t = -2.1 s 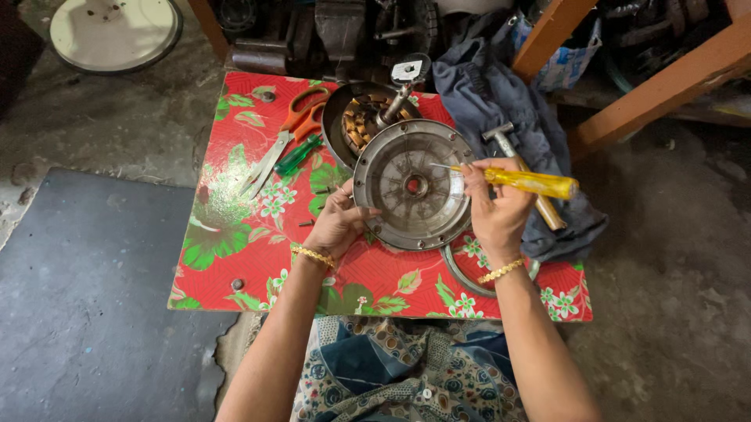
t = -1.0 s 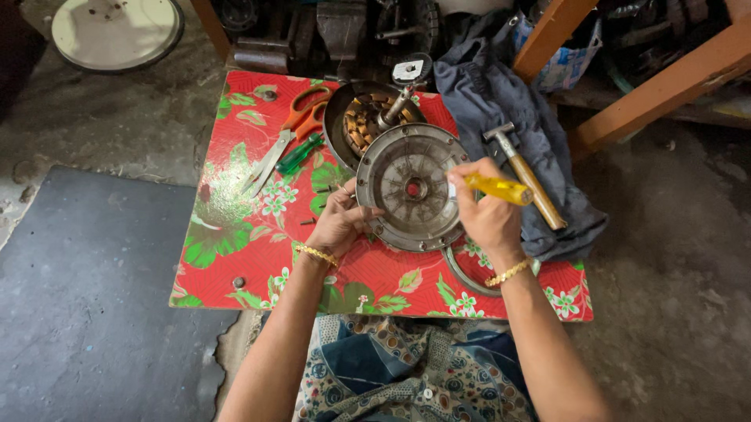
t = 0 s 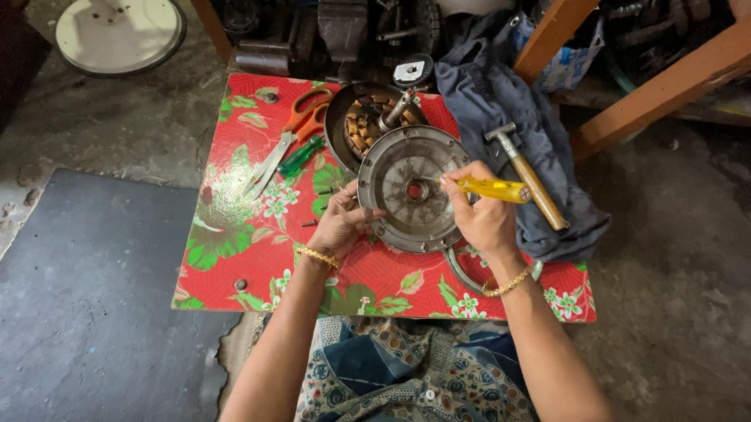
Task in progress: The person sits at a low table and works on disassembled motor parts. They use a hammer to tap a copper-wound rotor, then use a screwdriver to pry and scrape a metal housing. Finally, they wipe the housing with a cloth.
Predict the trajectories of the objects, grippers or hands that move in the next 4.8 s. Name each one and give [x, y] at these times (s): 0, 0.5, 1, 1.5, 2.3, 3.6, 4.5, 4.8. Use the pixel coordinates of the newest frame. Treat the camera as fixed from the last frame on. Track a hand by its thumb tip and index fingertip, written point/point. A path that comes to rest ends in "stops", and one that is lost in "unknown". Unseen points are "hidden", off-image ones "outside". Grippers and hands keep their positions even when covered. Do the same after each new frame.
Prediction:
yellow-handled screwdriver: [476, 186] [475, 189] [480, 188] [485, 216] [479, 208] [491, 250] [515, 229] [505, 238]
right hand: [447, 176]/[453, 176] [447, 178]/[453, 177] [449, 176]/[455, 176] [459, 193]/[465, 193] [453, 191]/[459, 189] [463, 225]/[473, 226] [489, 204]/[498, 203] [483, 207]/[492, 206]

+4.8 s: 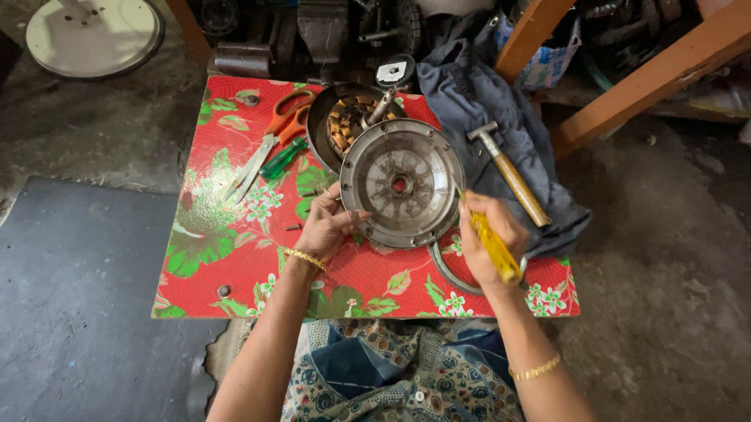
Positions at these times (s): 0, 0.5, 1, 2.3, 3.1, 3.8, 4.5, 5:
round metal motor housing: [401, 183] [400, 182] [403, 183] [405, 193] [406, 194] [410, 193] [400, 203] [400, 203]
yellow-handled screwdriver: [485, 233] [483, 224] [489, 222] [488, 210] [499, 227] [488, 218] [490, 217] [484, 211]
left hand: [362, 212]/[362, 183] [362, 212]/[362, 181] [362, 210]/[362, 181] [368, 214]/[363, 172] [368, 216]/[364, 170] [371, 214]/[367, 167] [356, 189]/[357, 171] [362, 209]/[338, 174]
right hand: [463, 203]/[471, 202] [463, 199]/[472, 197] [468, 198]/[476, 198] [465, 192]/[473, 191] [476, 208]/[483, 208] [460, 202]/[465, 195] [460, 197]/[466, 194] [455, 192]/[461, 188]

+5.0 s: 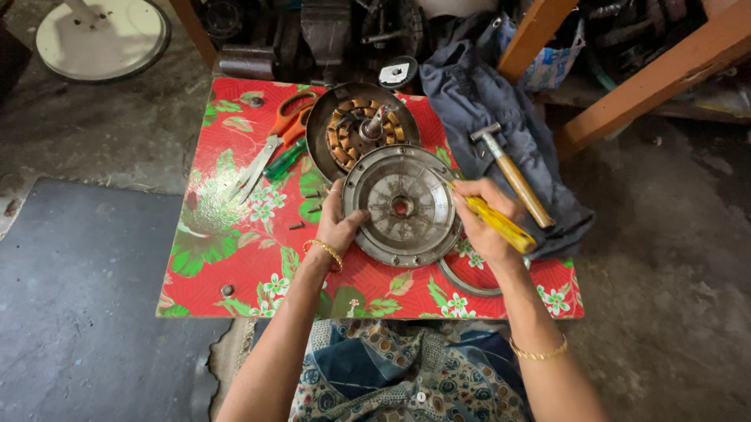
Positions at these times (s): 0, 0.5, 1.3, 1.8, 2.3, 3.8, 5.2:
yellow-handled screwdriver: [486, 213] [495, 212] [456, 246] [451, 233] [447, 219] [441, 228] [450, 214]
left hand: [365, 212]/[342, 178] [364, 215]/[344, 179] [354, 188]/[359, 177] [355, 188]/[357, 176] [355, 188]/[359, 176] [353, 188]/[358, 176] [375, 207]/[351, 175]
right hand: [457, 194]/[463, 190] [464, 196]/[469, 192] [419, 233]/[422, 226] [417, 222]/[421, 217] [416, 215]/[417, 211] [405, 212]/[409, 217] [421, 203]/[427, 198]

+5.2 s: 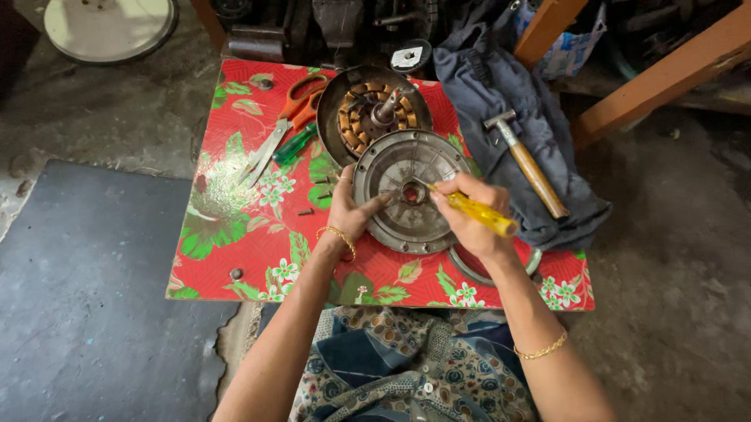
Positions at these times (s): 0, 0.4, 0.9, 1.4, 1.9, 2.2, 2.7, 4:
round metal motor housing: [413, 192] [415, 194] [416, 196] [415, 196] [415, 196] [417, 196] [415, 196] [408, 173]
yellow-handled screwdriver: [466, 205] [456, 209] [448, 211] [449, 203] [452, 225] [445, 219] [447, 234] [491, 200]
right hand: [435, 193]/[442, 189] [429, 189]/[436, 191] [427, 193]/[436, 192] [422, 183]/[433, 188] [423, 200]/[432, 199] [419, 201]/[430, 200] [420, 207]/[429, 207] [452, 174]/[457, 173]

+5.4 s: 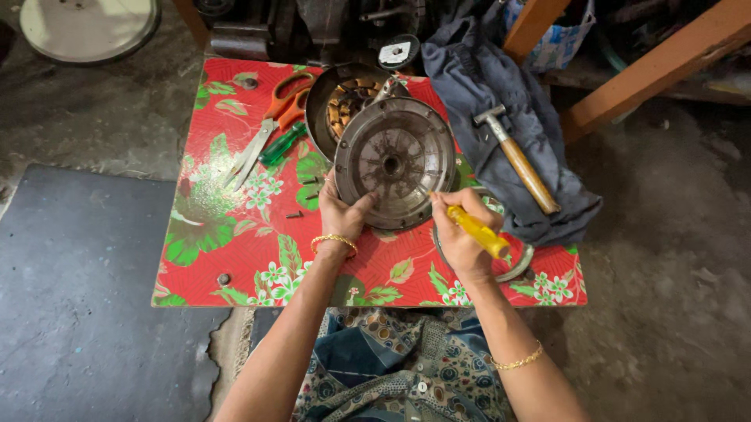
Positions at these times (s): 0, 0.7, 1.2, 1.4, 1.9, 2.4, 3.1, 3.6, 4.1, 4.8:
yellow-handled screwdriver: [464, 222] [513, 191] [507, 181] [499, 180] [494, 184] [486, 181] [473, 190] [472, 187] [489, 203] [500, 211]
right hand: [443, 196]/[448, 199] [477, 170]/[487, 181] [475, 167]/[485, 178] [468, 168]/[479, 181] [458, 167]/[469, 180] [460, 167]/[472, 178] [443, 172]/[452, 182] [440, 173]/[450, 181] [460, 180]/[470, 180] [470, 191]/[478, 186]

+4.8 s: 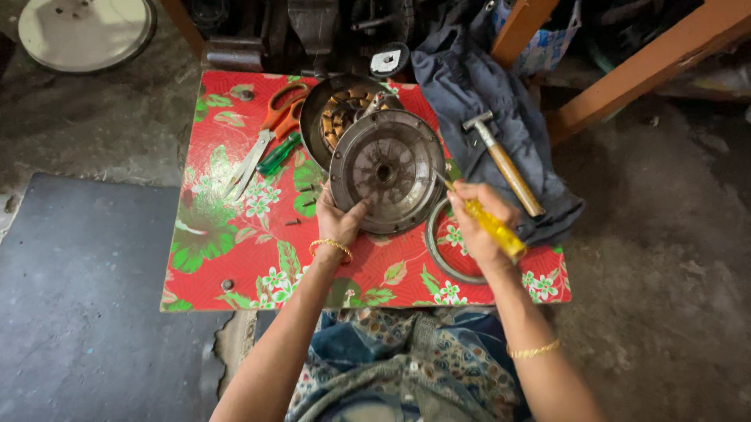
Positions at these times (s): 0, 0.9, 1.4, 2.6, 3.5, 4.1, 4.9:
yellow-handled screwdriver: [481, 217] [490, 218] [491, 208] [504, 208] [485, 226] [493, 206] [486, 206]
left hand: [368, 200]/[352, 174] [373, 199]/[360, 177] [372, 197]/[361, 179] [380, 214]/[378, 188] [387, 217]/[378, 183] [389, 220]/[382, 194] [374, 208]/[382, 194]
right hand: [454, 199]/[461, 195] [463, 192]/[469, 189] [464, 189]/[470, 187] [471, 192]/[476, 195] [455, 202]/[463, 204] [461, 191]/[468, 194] [453, 193]/[463, 200]

